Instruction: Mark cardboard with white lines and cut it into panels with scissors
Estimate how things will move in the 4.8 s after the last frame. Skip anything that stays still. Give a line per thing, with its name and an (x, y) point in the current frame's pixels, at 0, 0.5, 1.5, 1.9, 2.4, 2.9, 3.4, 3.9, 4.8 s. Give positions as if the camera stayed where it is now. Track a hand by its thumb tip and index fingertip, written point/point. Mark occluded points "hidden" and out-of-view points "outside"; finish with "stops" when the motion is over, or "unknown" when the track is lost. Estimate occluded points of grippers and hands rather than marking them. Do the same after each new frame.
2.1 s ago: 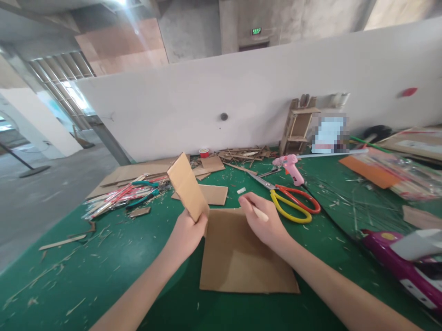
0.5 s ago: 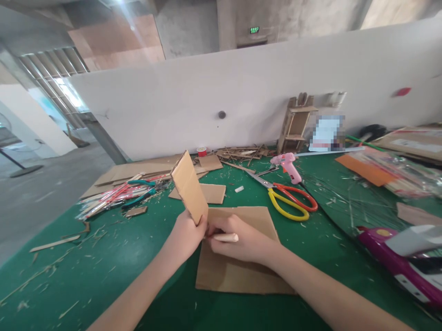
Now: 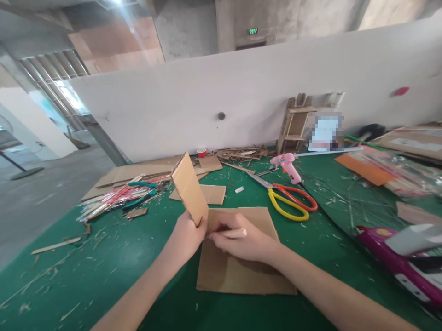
narrow printed cardboard panel: (189, 188) (188, 189) (216, 186) (220, 186) (218, 185) (227, 188) (232, 192) (230, 192) (231, 189)
white marking pencil: (229, 234) (272, 203) (254, 213) (260, 214) (250, 193) (231, 167) (237, 169) (242, 169) (260, 231)
left hand: (204, 217)/(206, 217) (204, 215)/(207, 214) (231, 211)/(235, 213) (232, 211)/(236, 211) (232, 212)/(237, 206) (243, 224)/(243, 208) (240, 245)/(244, 202) (236, 234)/(239, 206) (237, 234)/(241, 203)
right hand: (218, 236)/(218, 239) (256, 194)/(258, 199) (249, 206)/(246, 216) (249, 210)/(246, 220) (240, 192)/(236, 185) (214, 203)/(221, 151) (220, 200)/(227, 153) (220, 212)/(237, 149) (247, 235)/(246, 240)

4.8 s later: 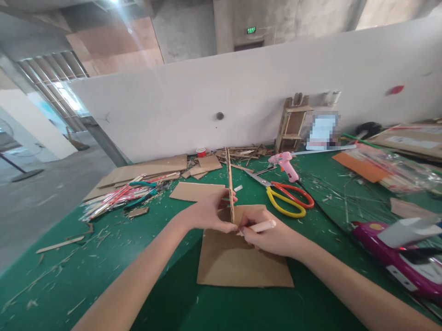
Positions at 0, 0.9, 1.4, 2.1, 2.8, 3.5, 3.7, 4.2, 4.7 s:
narrow printed cardboard panel: (230, 187) (229, 188) (228, 188) (225, 171) (244, 174) (243, 174) stops
white marking pencil: (258, 227) (284, 201) (290, 207) (266, 214) (269, 200) (284, 192) (280, 200) (278, 203) (276, 203)
left hand: (236, 230)/(240, 200) (237, 230)/(240, 202) (236, 229)/(238, 201) (245, 206)/(231, 190) (234, 198)/(239, 193) (235, 200)/(238, 199) (235, 200)/(236, 200) stops
right hand: (246, 231)/(245, 236) (267, 195)/(270, 202) (267, 199)/(269, 206) (248, 212)/(247, 200) (253, 201)/(254, 202) (267, 185)/(263, 192) (266, 198)/(266, 200) (264, 202)/(267, 207) (262, 202)/(267, 207)

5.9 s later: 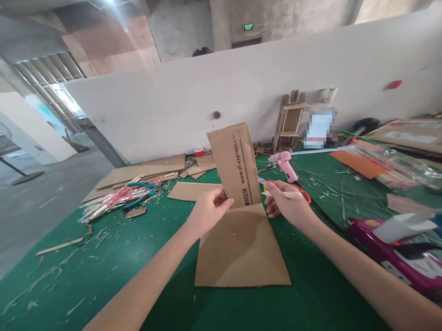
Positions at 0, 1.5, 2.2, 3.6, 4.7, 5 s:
large square cardboard sheet: (240, 246) (240, 246) (240, 246) (240, 246) (223, 204) (221, 186)
narrow printed cardboard panel: (235, 167) (246, 193) (246, 193) (199, 187) stops
white marking pencil: (283, 194) (296, 227) (297, 228) (253, 185) (252, 194) (252, 194)
left hand: (234, 200)/(236, 200) (236, 227)/(240, 224) (236, 227)/(240, 226) (212, 215)/(213, 197) (201, 199)/(203, 188) (208, 198)/(202, 185)
right hand: (266, 184)/(265, 192) (270, 218)/(277, 231) (270, 220)/(278, 233) (263, 199)/(244, 185) (274, 176)/(260, 181) (250, 199)/(246, 192)

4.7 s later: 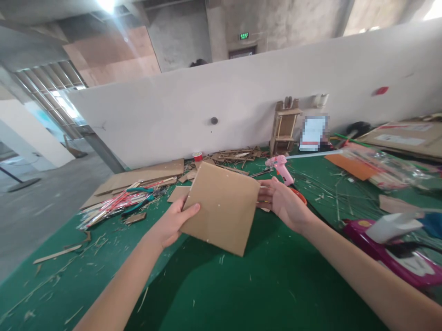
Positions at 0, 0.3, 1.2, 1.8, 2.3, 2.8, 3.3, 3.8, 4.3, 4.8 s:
large square cardboard sheet: (221, 208) (219, 190) (228, 205) (214, 169) (198, 153) (191, 149) (195, 145) (204, 150) (206, 155) (208, 153)
yellow and red scissors: (287, 194) (287, 194) (287, 194) (271, 192) (271, 189) (266, 202) (264, 209) stops
left hand: (200, 203)/(201, 192) (207, 202)/(201, 189) (198, 191)/(200, 194) (189, 162)/(190, 168) (173, 158)/(174, 159) (167, 157)/(166, 158) (165, 155)/(166, 158) (174, 157)/(175, 161) stops
right hand: (269, 179)/(257, 185) (247, 202)/(243, 196) (260, 193)/(256, 187) (286, 202)/(283, 199) (278, 200)/(277, 196) (256, 212)/(267, 217) (254, 219)/(266, 218) stops

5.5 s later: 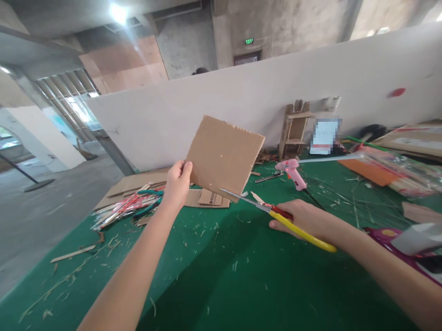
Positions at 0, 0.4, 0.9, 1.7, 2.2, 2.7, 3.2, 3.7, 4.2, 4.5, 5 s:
large square cardboard sheet: (224, 157) (226, 159) (227, 159) (232, 159) (235, 157) (238, 158) (235, 159) (236, 159) (237, 155) (236, 155) (233, 153)
left hand: (191, 162)/(194, 167) (194, 163)/(196, 170) (196, 165)/(199, 169) (199, 166)/(202, 170) (199, 165)/(203, 170) (201, 165)/(206, 167) (199, 165)/(204, 167) (200, 165)/(205, 168) (200, 164)/(205, 166) (199, 163)/(203, 166) (196, 160)/(200, 164)

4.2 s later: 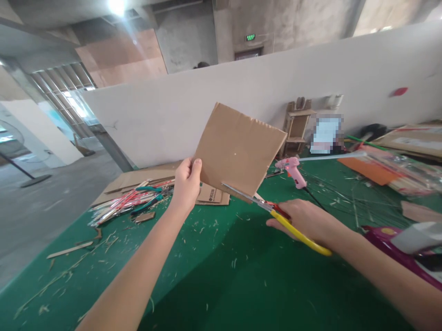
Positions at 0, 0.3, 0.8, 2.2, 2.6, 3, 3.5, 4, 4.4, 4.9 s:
large square cardboard sheet: (238, 152) (237, 152) (235, 150) (217, 143) (222, 143) (221, 143) (224, 142) (223, 142) (226, 143) (232, 147)
yellow and red scissors: (276, 216) (275, 216) (271, 215) (279, 202) (279, 202) stops
left hand: (200, 160)/(205, 162) (199, 159)/(204, 162) (196, 156)/(201, 160) (220, 173)/(207, 154) (222, 174)/(212, 155) (221, 173)/(210, 155) (223, 174)/(213, 154) (223, 174)/(213, 154) (226, 177)/(215, 157) (229, 180)/(219, 159)
right hand: (267, 220)/(284, 223) (265, 220)/(284, 225) (262, 220)/(282, 225) (270, 205)/(276, 214) (269, 205)/(277, 215) (269, 205)/(275, 214) (269, 203)/(279, 215) (269, 206)/(280, 218) stops

